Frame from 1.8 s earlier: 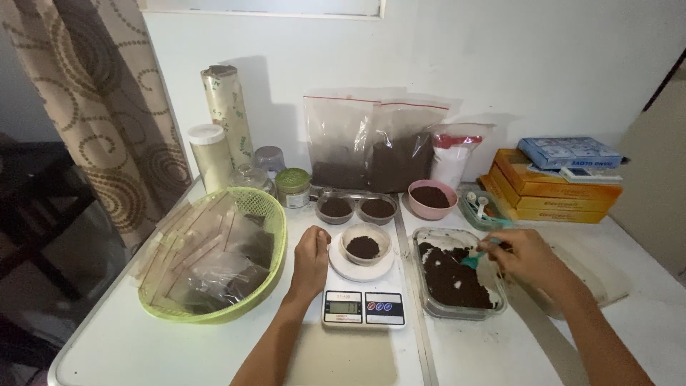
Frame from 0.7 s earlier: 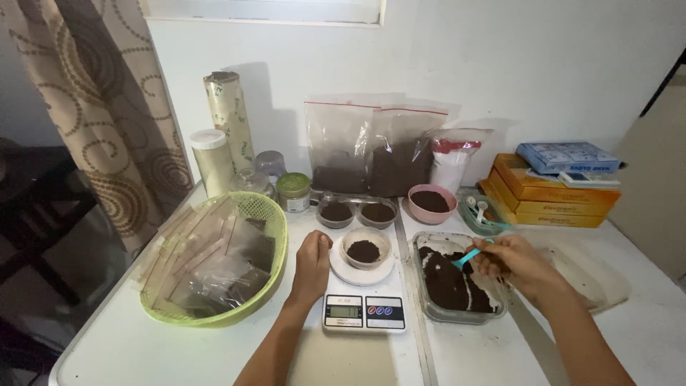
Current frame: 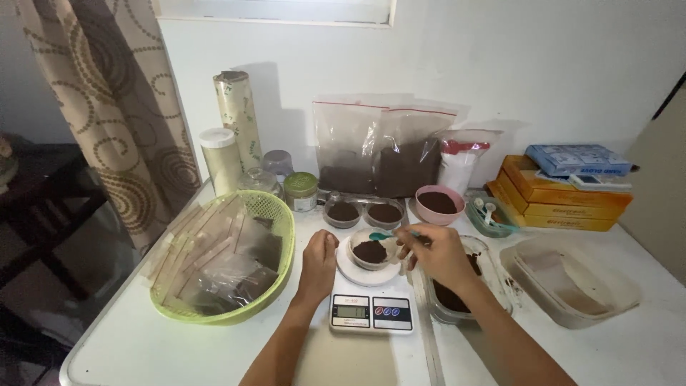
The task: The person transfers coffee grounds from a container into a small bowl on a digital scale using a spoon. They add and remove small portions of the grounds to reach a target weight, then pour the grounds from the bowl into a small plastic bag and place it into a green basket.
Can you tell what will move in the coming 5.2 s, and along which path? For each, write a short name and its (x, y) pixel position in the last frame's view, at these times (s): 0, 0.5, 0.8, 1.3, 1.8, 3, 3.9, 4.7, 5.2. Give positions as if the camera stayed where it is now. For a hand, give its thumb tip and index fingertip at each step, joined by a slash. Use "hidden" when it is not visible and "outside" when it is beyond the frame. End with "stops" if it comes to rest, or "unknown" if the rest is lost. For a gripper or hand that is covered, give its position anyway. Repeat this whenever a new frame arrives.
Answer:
teal plastic measuring spoon: (392, 236) (477, 249) (463, 276) (474, 290) (479, 260) (463, 232) (471, 256) (424, 235) (388, 246)
right hand: (399, 236)/(396, 238) (485, 240)/(485, 238) (476, 273)/(473, 275) (478, 281)/(478, 292) (494, 256)/(486, 258) (478, 232)/(478, 232) (479, 260)/(486, 251) (437, 232)/(436, 237) (399, 244)/(397, 244)

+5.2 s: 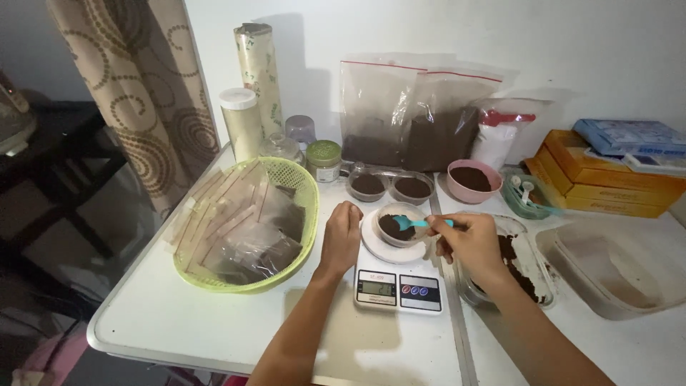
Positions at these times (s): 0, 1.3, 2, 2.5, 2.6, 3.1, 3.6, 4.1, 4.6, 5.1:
teal plastic measuring spoon: (419, 223) (530, 239) (521, 237) (514, 265) (515, 265) (501, 211) (453, 215) (545, 271) (539, 292) (571, 297)
right hand: (432, 221)/(428, 221) (544, 241)/(545, 234) (534, 230)/(529, 239) (521, 254)/(513, 265) (520, 252)/(522, 272) (513, 210)/(508, 214) (468, 213)/(467, 213) (550, 252)/(553, 270) (546, 273)/(552, 293) (585, 253)/(606, 253)

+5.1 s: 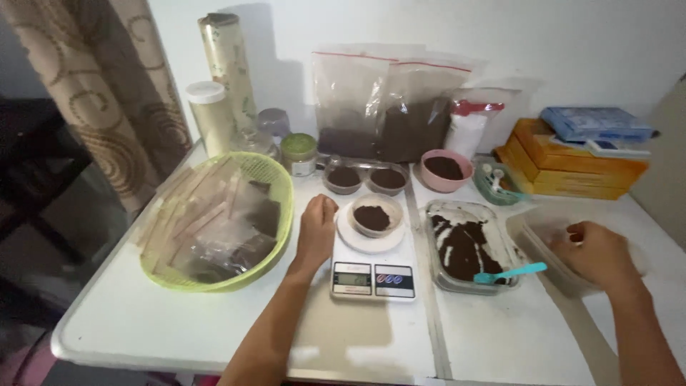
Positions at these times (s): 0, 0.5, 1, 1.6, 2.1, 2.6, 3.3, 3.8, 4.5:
small clear zip bag: (549, 238) (557, 237) (560, 239) (518, 188) (394, 212) (393, 213) (389, 226) (404, 233) (429, 203)
left hand: (327, 199)/(335, 213) (329, 196)/(339, 207) (328, 188)/(339, 200) (387, 195)/(381, 165) (389, 192)/(374, 160) (405, 218)/(388, 186) (410, 255)/(408, 208) (425, 265)/(427, 212) (399, 228)/(389, 211)
right hand: (551, 238)/(569, 236) (556, 246)/(575, 234) (578, 233)/(584, 234) (542, 194)/(556, 185) (412, 205)/(418, 203) (406, 221)/(407, 210) (412, 235)/(408, 246) (398, 242)/(386, 245) (443, 204)/(440, 190)

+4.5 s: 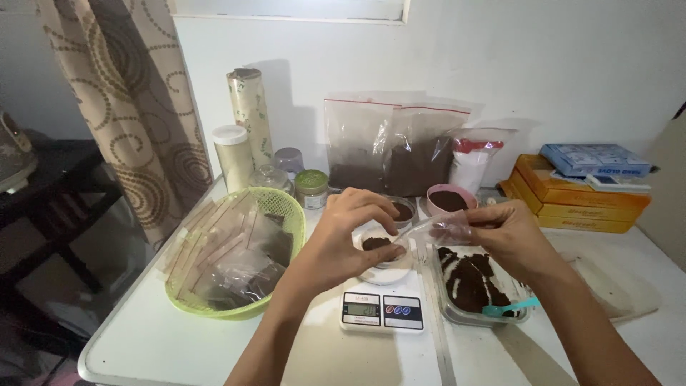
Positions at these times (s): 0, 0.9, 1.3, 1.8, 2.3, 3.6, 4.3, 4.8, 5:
teal plastic measuring spoon: (510, 308) (510, 308) (510, 308) (510, 308) (510, 308) (510, 308) (504, 304) (487, 293) (491, 288)
small clear zip bag: (431, 232) (438, 228) (437, 232) (411, 276) (408, 266) (351, 238) (351, 244) stops
left hand: (402, 255)/(393, 238) (390, 252)/(383, 245) (386, 250)/(379, 247) (426, 300)/(416, 276) (418, 291)/(405, 270) (376, 239)/(369, 236) (372, 242)/(368, 239) stops
right hand: (444, 233)/(441, 220) (477, 218)/(469, 208) (480, 222)/(474, 214) (401, 292)/(392, 278) (401, 279)/(385, 271) (490, 296)/(491, 295) (508, 303)/(502, 300) (471, 284)/(485, 305) (476, 276)/(498, 295)

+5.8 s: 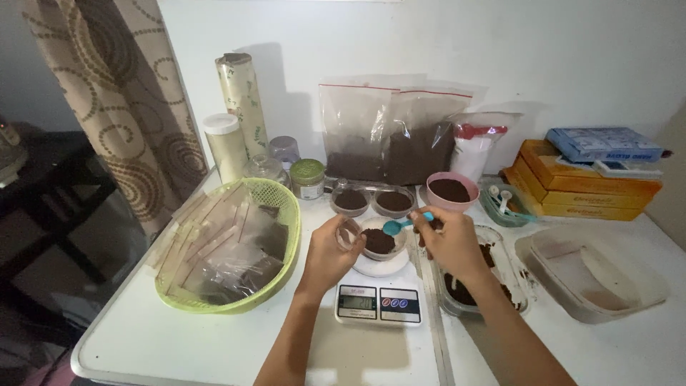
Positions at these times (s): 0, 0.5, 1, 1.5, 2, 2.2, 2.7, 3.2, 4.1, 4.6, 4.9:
teal plastic measuring spoon: (406, 223) (407, 234) (390, 226) (407, 219) (399, 241) (398, 243) (404, 236) (392, 232) (405, 240) (403, 241) (410, 226)
left hand: (361, 238)/(359, 232) (366, 241)/(363, 232) (371, 243)/(360, 228) (369, 242)/(360, 232) (370, 239)/(363, 233) (370, 239)/(364, 233) (367, 238)/(359, 226) (371, 243)/(360, 230) stops
right hand: (416, 216)/(412, 222) (416, 226)/(410, 234) (407, 217)/(404, 229) (426, 215)/(419, 221) (404, 238)/(401, 238) (405, 237)/(401, 239) (422, 230)/(417, 233) (411, 229)/(403, 232) (414, 235)/(408, 237) (411, 232)/(408, 243) (425, 222)/(421, 232)

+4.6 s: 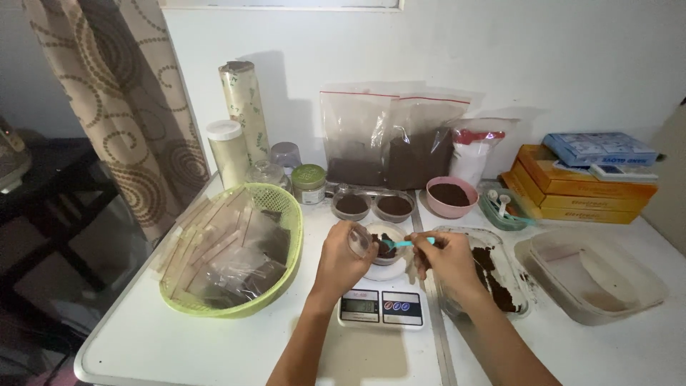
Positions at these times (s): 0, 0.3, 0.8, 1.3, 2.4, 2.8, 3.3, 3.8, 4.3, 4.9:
teal plastic measuring spoon: (405, 243) (413, 229) (378, 246) (401, 243) (397, 233) (405, 228) (409, 240) (403, 250) (415, 230) (404, 230)
right hand: (412, 235)/(409, 246) (426, 225)/(422, 236) (380, 248)/(377, 248) (401, 240)/(399, 239) (409, 225)/(408, 236) (422, 223)/(414, 227) (412, 235)/(410, 235) (404, 245)/(402, 251) (427, 223)/(426, 232) (417, 229)/(413, 231)

